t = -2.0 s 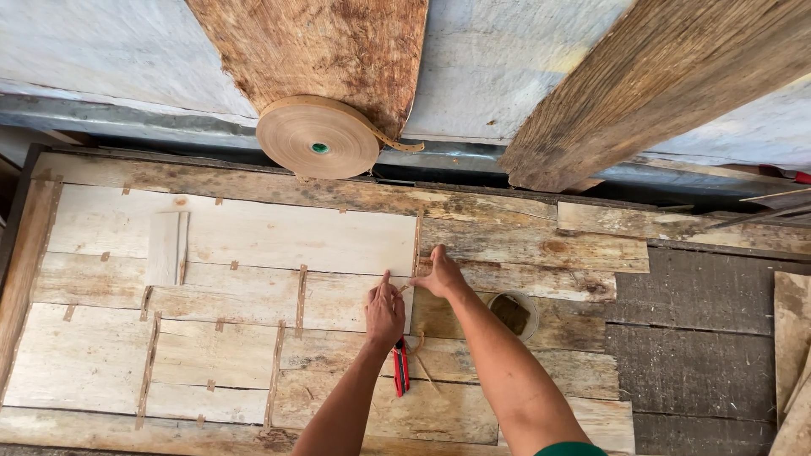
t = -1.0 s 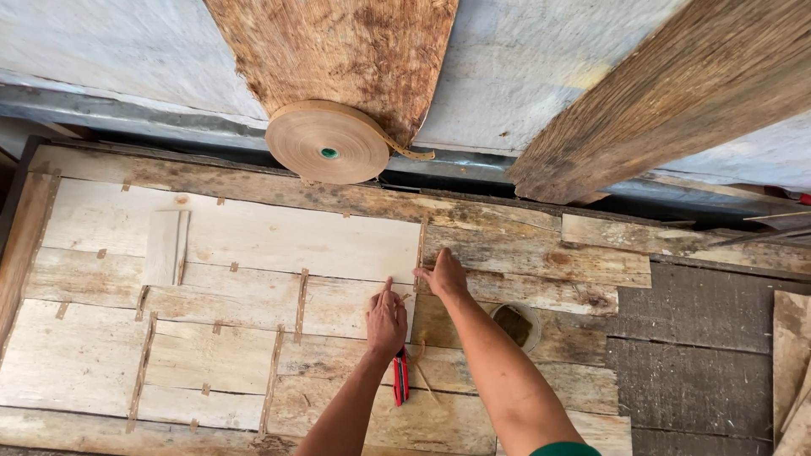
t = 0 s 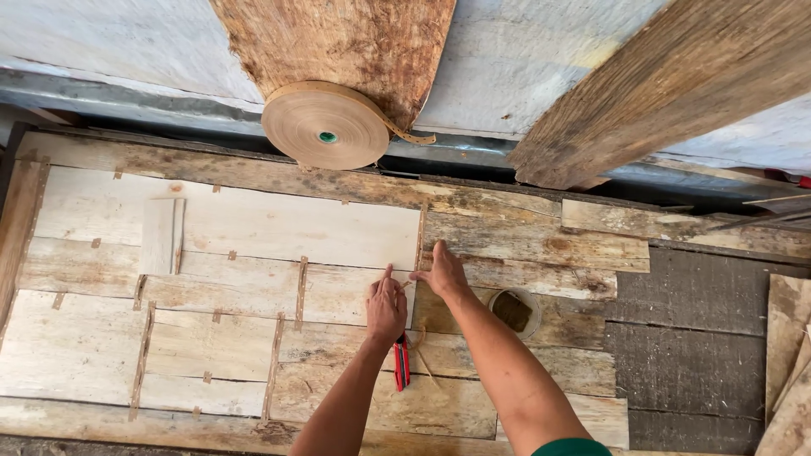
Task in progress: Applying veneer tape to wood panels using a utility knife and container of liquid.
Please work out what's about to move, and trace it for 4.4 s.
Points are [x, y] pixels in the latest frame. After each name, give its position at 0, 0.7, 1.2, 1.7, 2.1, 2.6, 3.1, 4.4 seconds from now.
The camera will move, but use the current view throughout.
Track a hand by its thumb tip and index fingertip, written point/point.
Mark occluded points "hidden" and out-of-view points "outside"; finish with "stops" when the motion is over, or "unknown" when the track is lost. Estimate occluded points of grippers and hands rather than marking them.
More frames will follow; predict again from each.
red utility knife: [402, 361] [402, 361] [402, 361] [402, 361] [402, 361] [402, 361] [402, 361] [554, 356]
strip of brown veneer tape: [421, 355] [421, 355] [421, 355] [421, 355] [396, 338] [401, 338] [407, 351] [507, 381]
left hand: [401, 292]/[399, 288] [398, 290]/[397, 283] [396, 291]/[391, 291] [372, 327]/[368, 322] [369, 344]/[367, 346] [382, 351]/[379, 355] [395, 349]/[395, 354] [489, 361]/[487, 363]
right hand: [407, 276]/[435, 252] [409, 275]/[434, 252] [418, 269]/[434, 252] [416, 323]/[422, 314] [424, 353]/[427, 341] [427, 354]/[425, 337] [408, 345]/[418, 327] [555, 342]/[573, 339]

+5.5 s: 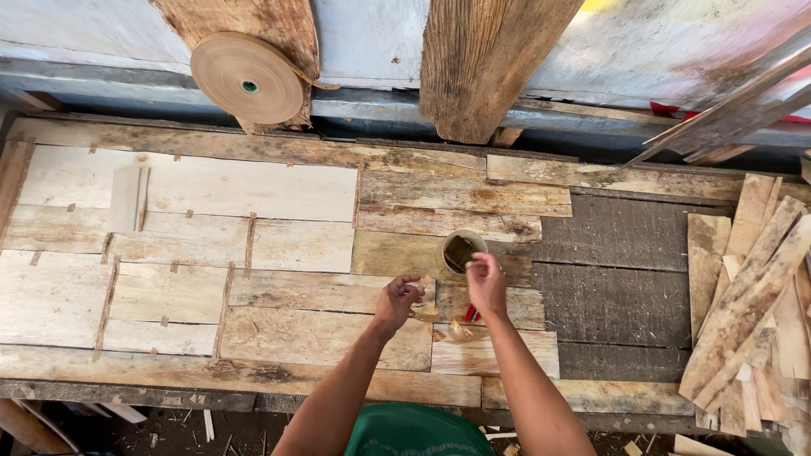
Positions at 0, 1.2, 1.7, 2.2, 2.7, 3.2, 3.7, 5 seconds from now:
strip of brown veneer tape: [427, 291] [474, 240] [468, 243] [469, 249] [454, 259] [436, 275] [434, 278] [385, 280]
left hand: [421, 289]/[420, 280] [446, 253]/[442, 269] [450, 251]/[439, 267] [454, 261]/[440, 277] [434, 278]/[423, 296] [417, 290]/[404, 311] [409, 297]/[399, 318] [370, 320]/[372, 327]
right hand: [468, 265]/[473, 258] [494, 233]/[513, 223] [452, 253]/[490, 240] [457, 251]/[488, 248] [460, 250]/[490, 252] [460, 248]/[490, 249] [469, 244]/[482, 252] [405, 239]/[411, 239]

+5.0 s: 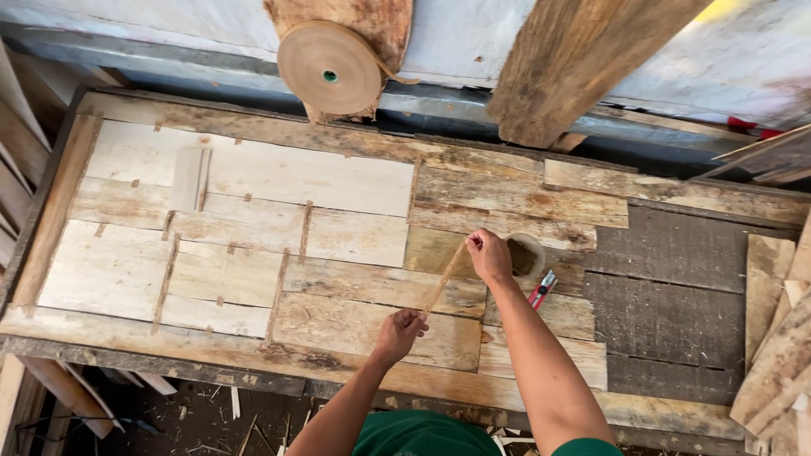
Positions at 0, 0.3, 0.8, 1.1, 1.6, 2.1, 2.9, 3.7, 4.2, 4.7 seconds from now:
strip of brown veneer tape: [445, 277] [423, 278] [408, 270] [407, 270] [407, 270] [408, 267] [408, 269] [406, 267] stops
left hand: [423, 315]/[423, 322] [409, 321]/[409, 328] [403, 314]/[399, 320] [402, 313]/[400, 320] [400, 312]/[399, 319] [401, 311]/[398, 317] [402, 310]/[399, 317] [389, 272]/[389, 254] [381, 280]/[391, 247] [384, 279]/[391, 248]
right hand: [466, 239]/[471, 240] [435, 235]/[441, 235] [413, 228]/[419, 228] [412, 228]/[418, 229] [412, 227]/[418, 229] [420, 223]/[427, 220] [412, 226]/[427, 234] [411, 226]/[428, 233] stops

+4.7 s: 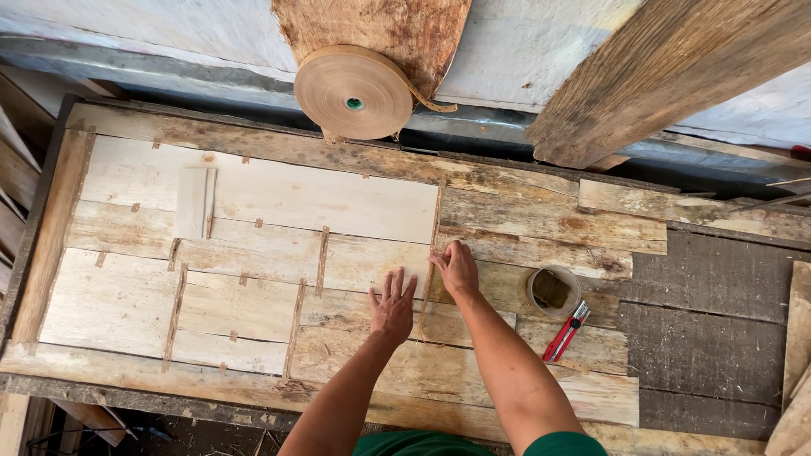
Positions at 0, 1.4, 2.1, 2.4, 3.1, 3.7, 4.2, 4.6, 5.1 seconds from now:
right hand: [428, 257]/[450, 254] [428, 260]/[448, 255] [428, 267]/[447, 254] [427, 272]/[445, 253] [427, 270]/[444, 256] [428, 277]/[449, 280] [427, 284]/[448, 279] [424, 292]/[449, 278] [424, 299]/[448, 277]

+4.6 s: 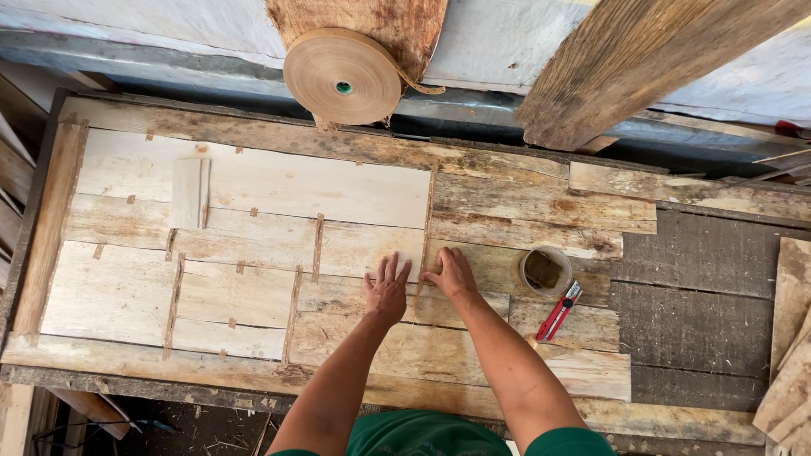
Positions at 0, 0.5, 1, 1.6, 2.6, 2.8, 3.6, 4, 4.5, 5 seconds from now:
left hand: [400, 291]/[408, 260] [401, 291]/[408, 261] [402, 291]/[408, 260] [400, 291]/[409, 260] [426, 257]/[410, 258] stops
right hand: [418, 278]/[441, 264] [417, 286]/[441, 263] [419, 292]/[440, 265] [419, 291]/[440, 257] [421, 277]/[444, 269] [422, 275]/[443, 271] [428, 243]/[451, 240] [425, 246]/[452, 235] [423, 241]/[455, 230] [421, 239]/[453, 240]

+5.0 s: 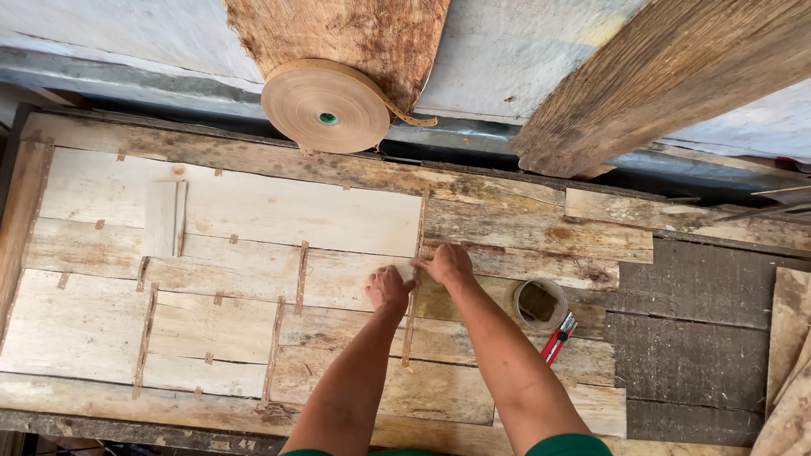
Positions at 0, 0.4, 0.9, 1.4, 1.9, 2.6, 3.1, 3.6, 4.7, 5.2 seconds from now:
left hand: [418, 286]/[396, 277] [418, 286]/[401, 283] [417, 288]/[395, 273] [418, 294]/[395, 272] [417, 295]/[396, 273] [413, 323]/[396, 280] [415, 323]/[397, 281] [416, 322]/[398, 283] [413, 328]/[397, 286] [416, 322]/[406, 299]
right hand: [409, 267]/[443, 267] [412, 273]/[444, 261] [410, 279]/[438, 260] [410, 282]/[439, 254] [411, 286]/[439, 254] [409, 287]/[439, 256] [411, 308]/[436, 262] [411, 307]/[436, 266] [408, 322]/[434, 277] [419, 305]/[433, 289]

